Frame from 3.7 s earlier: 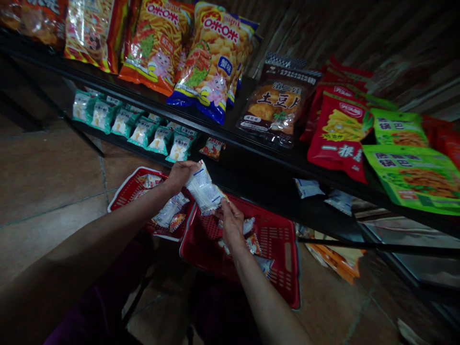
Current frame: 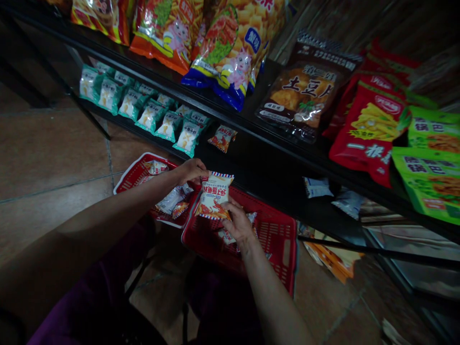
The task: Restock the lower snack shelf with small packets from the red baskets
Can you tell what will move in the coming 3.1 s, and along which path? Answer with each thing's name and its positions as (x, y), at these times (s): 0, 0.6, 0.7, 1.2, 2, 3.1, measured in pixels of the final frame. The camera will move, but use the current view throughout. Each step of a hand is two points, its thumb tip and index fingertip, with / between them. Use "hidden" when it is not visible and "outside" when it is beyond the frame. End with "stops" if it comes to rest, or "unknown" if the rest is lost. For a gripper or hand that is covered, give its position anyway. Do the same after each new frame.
small white and orange snack packet: (214, 196) (215, 191) (219, 188) (221, 184) (221, 148) (218, 146)
left hand: (211, 175)/(207, 174) (211, 164)/(209, 171) (213, 164)/(208, 176) (209, 190)/(209, 185) (210, 152)/(212, 145) (211, 151)/(210, 145)
right hand: (221, 207)/(221, 199) (217, 198)/(218, 191) (221, 194)/(221, 190) (223, 188)/(222, 188) (222, 152)/(225, 151) (220, 153)/(227, 146)

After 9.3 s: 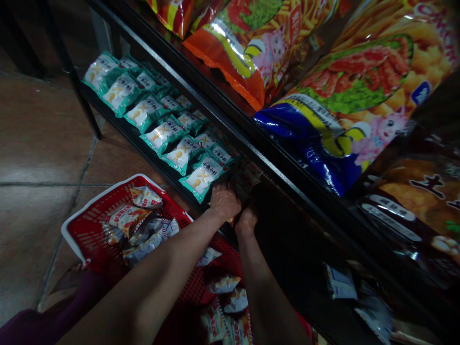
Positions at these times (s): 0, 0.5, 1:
left hand: (237, 197)/(233, 181) (236, 195)/(232, 182) (247, 199)/(244, 184)

